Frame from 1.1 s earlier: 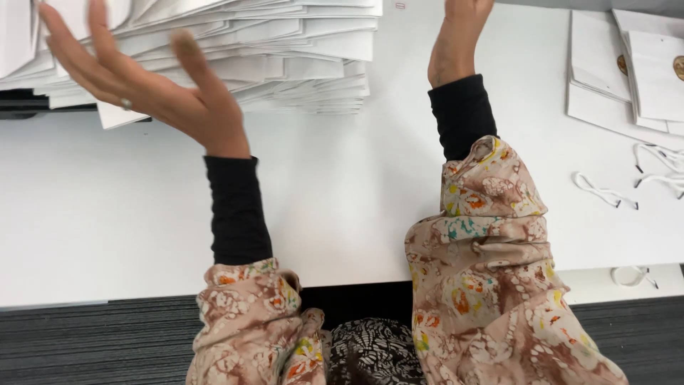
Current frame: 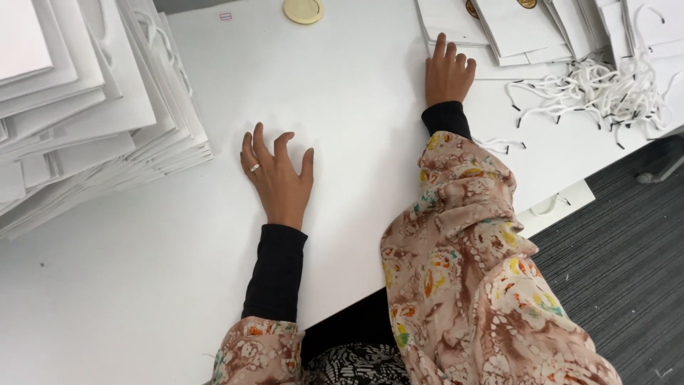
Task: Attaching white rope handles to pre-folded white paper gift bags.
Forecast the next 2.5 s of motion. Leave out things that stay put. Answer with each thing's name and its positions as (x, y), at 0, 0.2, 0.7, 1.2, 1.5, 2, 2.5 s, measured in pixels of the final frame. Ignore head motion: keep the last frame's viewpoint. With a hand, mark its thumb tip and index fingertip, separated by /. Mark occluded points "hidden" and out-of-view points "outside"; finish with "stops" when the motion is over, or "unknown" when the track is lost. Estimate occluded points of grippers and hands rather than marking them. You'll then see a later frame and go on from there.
white paper gift bag with round logo: (460, 24) (464, 21) (467, 16) (462, 26) (436, 43) (334, 88) (344, 174)
left hand: (308, 152)/(288, 137) (310, 150)/(291, 136) (317, 148)/(300, 135) (320, 149)/(303, 134) (317, 147)/(290, 129) (294, 145)/(257, 128) (303, 154)/(266, 133)
right hand: (434, 60)/(447, 34) (443, 58)/(443, 31) (446, 54)/(447, 23) (453, 63)/(458, 43) (411, 82)/(410, 65) (371, 159)/(361, 148) (421, 148)/(416, 149)

